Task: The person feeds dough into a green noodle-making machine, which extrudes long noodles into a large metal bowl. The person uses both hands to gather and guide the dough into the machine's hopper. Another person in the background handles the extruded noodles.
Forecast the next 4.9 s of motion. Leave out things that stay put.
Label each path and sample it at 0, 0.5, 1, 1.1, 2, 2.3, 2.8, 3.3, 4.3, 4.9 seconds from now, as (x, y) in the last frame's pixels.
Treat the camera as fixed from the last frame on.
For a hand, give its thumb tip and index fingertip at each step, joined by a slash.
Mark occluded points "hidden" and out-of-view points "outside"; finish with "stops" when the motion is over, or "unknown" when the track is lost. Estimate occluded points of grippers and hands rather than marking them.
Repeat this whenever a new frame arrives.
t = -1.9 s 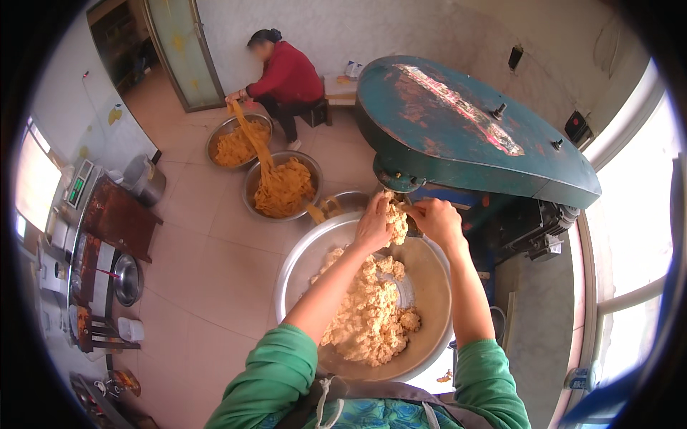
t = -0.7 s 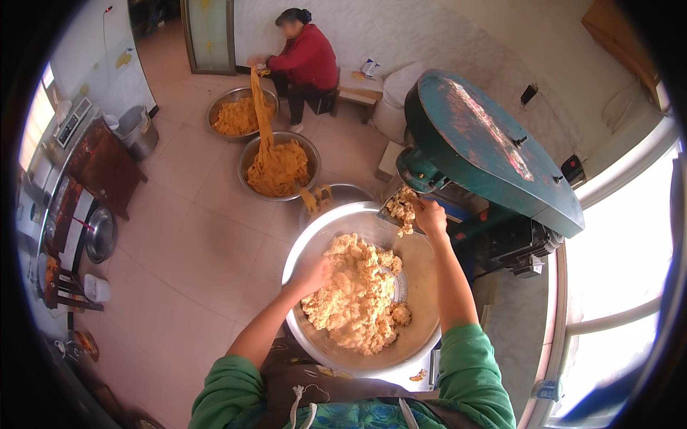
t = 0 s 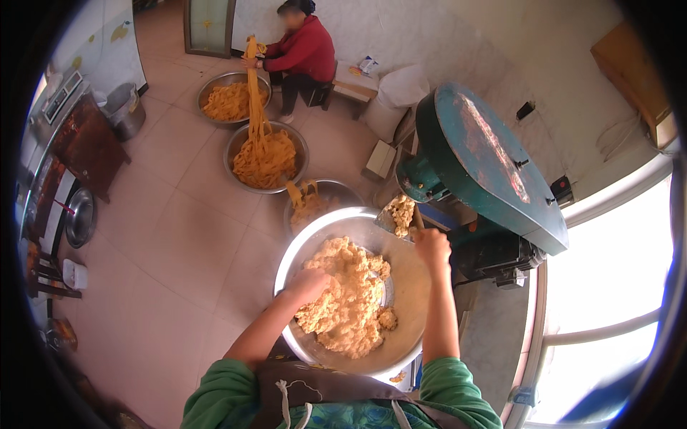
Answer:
short wooden stick: (418, 219) (415, 211) (417, 213) (406, 210) (423, 212) (412, 218) (408, 216) (409, 210) (412, 200) (411, 219)
left hand: (327, 285)/(321, 285) (326, 287)/(326, 285) (323, 289)/(324, 286) (324, 288)/(327, 286) (325, 287)/(329, 285) (325, 288)/(321, 288) (325, 284)/(325, 284) (337, 273)/(333, 270) (323, 286)/(318, 284) (325, 283)/(319, 283)
right hand: (411, 229)/(419, 235) (414, 221)/(419, 210) (403, 221)/(405, 222) (400, 216)/(405, 214) (414, 221)/(419, 221) (412, 225)/(416, 223) (403, 219)/(409, 217) (400, 200)/(407, 198) (406, 204)/(410, 202) (408, 226)/(413, 226)

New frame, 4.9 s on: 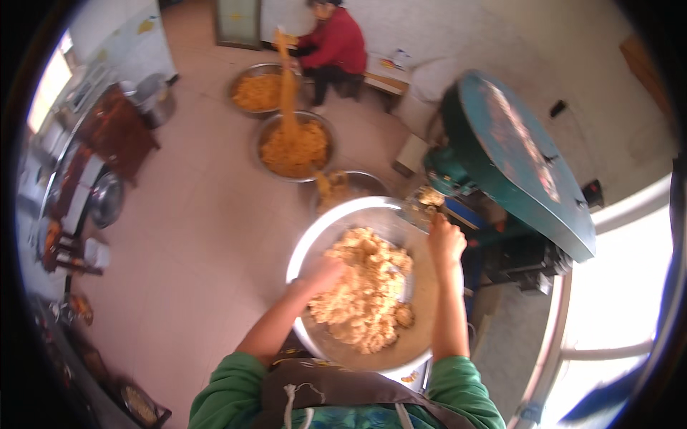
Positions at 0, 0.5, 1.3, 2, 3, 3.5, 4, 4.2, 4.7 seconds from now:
short wooden stick: (436, 216) (439, 208) (437, 202) (440, 323) (443, 321) (442, 317) (438, 317) (452, 298) (435, 208)
handful of crumbly dough: hidden hidden hidden hidden (330, 299) (350, 282) (421, 213) (428, 214) (426, 198)
left hand: (342, 275)/(337, 274) (340, 275)/(338, 275) (348, 265)/(343, 259) (403, 265)/(385, 261) (318, 312)/(351, 312) (345, 290)/(363, 268) (427, 225)/(422, 206) (430, 232)/(421, 186) (407, 265)/(418, 233)
right hand: (432, 223)/(438, 223) (432, 214)/(440, 211) (435, 205)/(442, 204) (433, 330)/(445, 321) (435, 327)/(448, 320) (435, 325)/(447, 317) (432, 325)/(442, 317) (448, 308)/(455, 299) (433, 216)/(432, 214)

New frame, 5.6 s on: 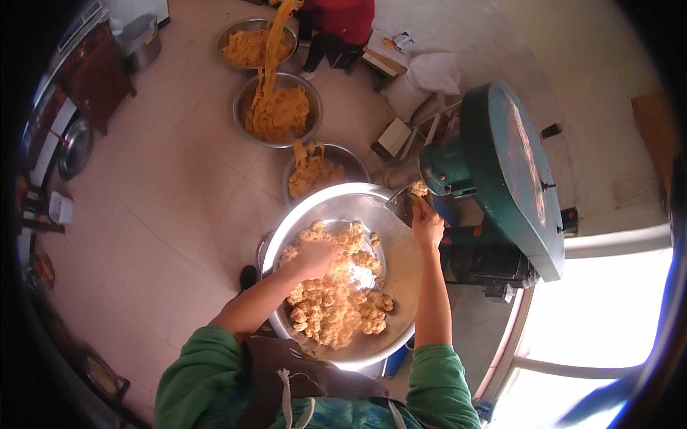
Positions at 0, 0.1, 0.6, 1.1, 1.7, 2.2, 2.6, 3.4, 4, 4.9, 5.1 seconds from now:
short wooden stick: (419, 203) (421, 202) (423, 195) (429, 201) (434, 199) (435, 192) (434, 190) (425, 201) (414, 301) (405, 314) (406, 313)
left hand: (336, 256)/(330, 256) (340, 259)/(330, 260) (352, 272)/(336, 272) (345, 272)/(345, 274) (352, 279)/(349, 282) (356, 279)/(351, 283) (356, 281)/(352, 285) (345, 277)/(346, 278) (330, 252)/(305, 236) (313, 332)/(337, 302) (312, 314)/(336, 304)
right hand: (415, 206)/(420, 199) (416, 204)/(423, 197) (418, 202)/(424, 190) (432, 213)/(434, 204) (427, 207)/(432, 196) (429, 202)/(434, 198) (429, 202)/(435, 197) (419, 200)/(427, 200) (412, 308)/(418, 301) (401, 320)/(410, 314) (401, 320)/(411, 313)

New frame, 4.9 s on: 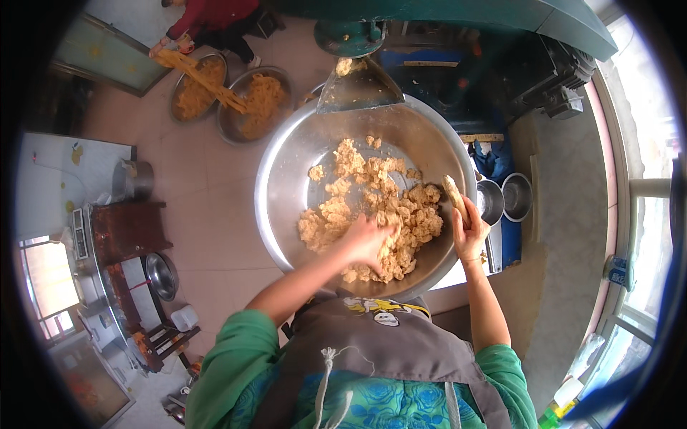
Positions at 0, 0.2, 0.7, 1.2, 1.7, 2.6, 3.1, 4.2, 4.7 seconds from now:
short wooden stick: (456, 199) (455, 199) (450, 200) (441, 202) (375, 94) (365, 67) (377, 68) (375, 82) (370, 70)
handful of crumbly dough: (384, 232) (376, 237) (347, 172) (355, 84) (349, 84) (347, 78) (360, 79) (360, 79) (368, 76)
left hand: (379, 271)/(390, 226) (364, 255)/(381, 231) (342, 201)/(341, 159) (367, 121)/(360, 78) (368, 140)/(355, 92) (365, 117)/(357, 83) (390, 125)/(354, 85) (330, 193)/(326, 192) (333, 184)/(334, 184)
right hand: (456, 210)/(463, 196) (453, 210)/(461, 195) (450, 211)/(458, 195) (441, 212)/(446, 196) (376, 99)/(380, 95) (365, 70)/(366, 61) (380, 71)/(386, 69) (376, 89)/(373, 81) (367, 80)/(371, 64)

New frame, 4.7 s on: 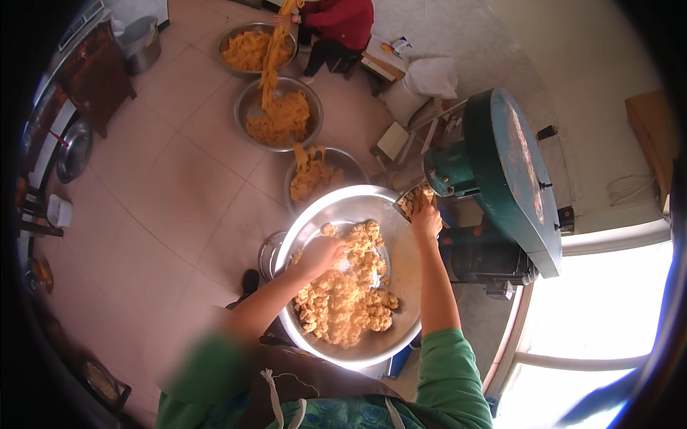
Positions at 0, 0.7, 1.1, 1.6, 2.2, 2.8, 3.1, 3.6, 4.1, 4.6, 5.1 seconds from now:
short wooden stick: (420, 196) (425, 198) (427, 199) (413, 209) (405, 204) (432, 206) (424, 207) (429, 203) (421, 204) (424, 203) (416, 197)
left hand: (340, 249)/(339, 249) (332, 256)/(330, 259) (333, 262)/(328, 266) (333, 264)/(329, 265) (342, 264)/(333, 266) (339, 263)/(330, 267) (331, 261)/(322, 266) (329, 261)/(323, 266) (331, 265)/(324, 268) stops
right hand: (413, 201)/(422, 193) (420, 196)/(425, 194) (422, 201)/(431, 196) (410, 212)/(413, 208) (402, 208)/(407, 209) (424, 211)/(426, 213) (420, 213)/(423, 205) (426, 204)/(427, 204) (419, 213)/(420, 204) (420, 202)/(421, 201) (414, 204)/(420, 197)

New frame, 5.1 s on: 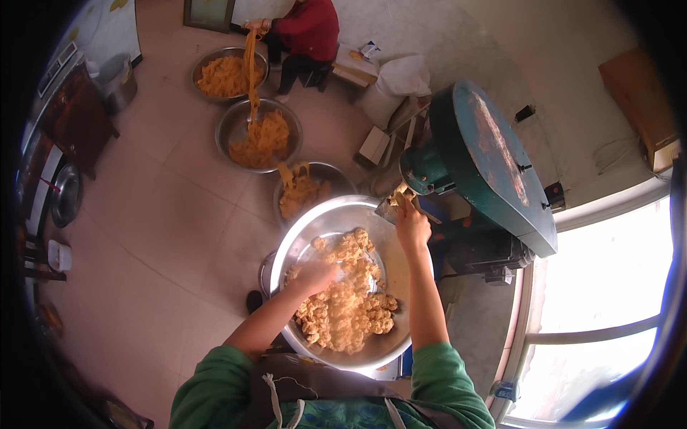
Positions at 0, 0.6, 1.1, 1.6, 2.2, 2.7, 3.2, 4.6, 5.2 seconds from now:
short wooden stick: (401, 201) (416, 196) (415, 200) (426, 211) (412, 210) (401, 216) (411, 197) (408, 200) (412, 302)
left hand: (332, 276)/(323, 280) (331, 272)/(331, 273) (337, 269)/(334, 272) (335, 236)/(329, 245) (331, 235)/(328, 243) (336, 237)/(343, 242) (326, 239)/(329, 241) (310, 235)/(312, 237) (348, 241)/(317, 221)
right hand: (400, 208)/(406, 199) (412, 203)/(417, 204) (416, 202)/(419, 202) (422, 217)/(430, 204) (413, 211)/(414, 209) (400, 221)/(406, 212) (410, 199)/(411, 205) (407, 200)/(408, 202) (408, 310)/(418, 300)

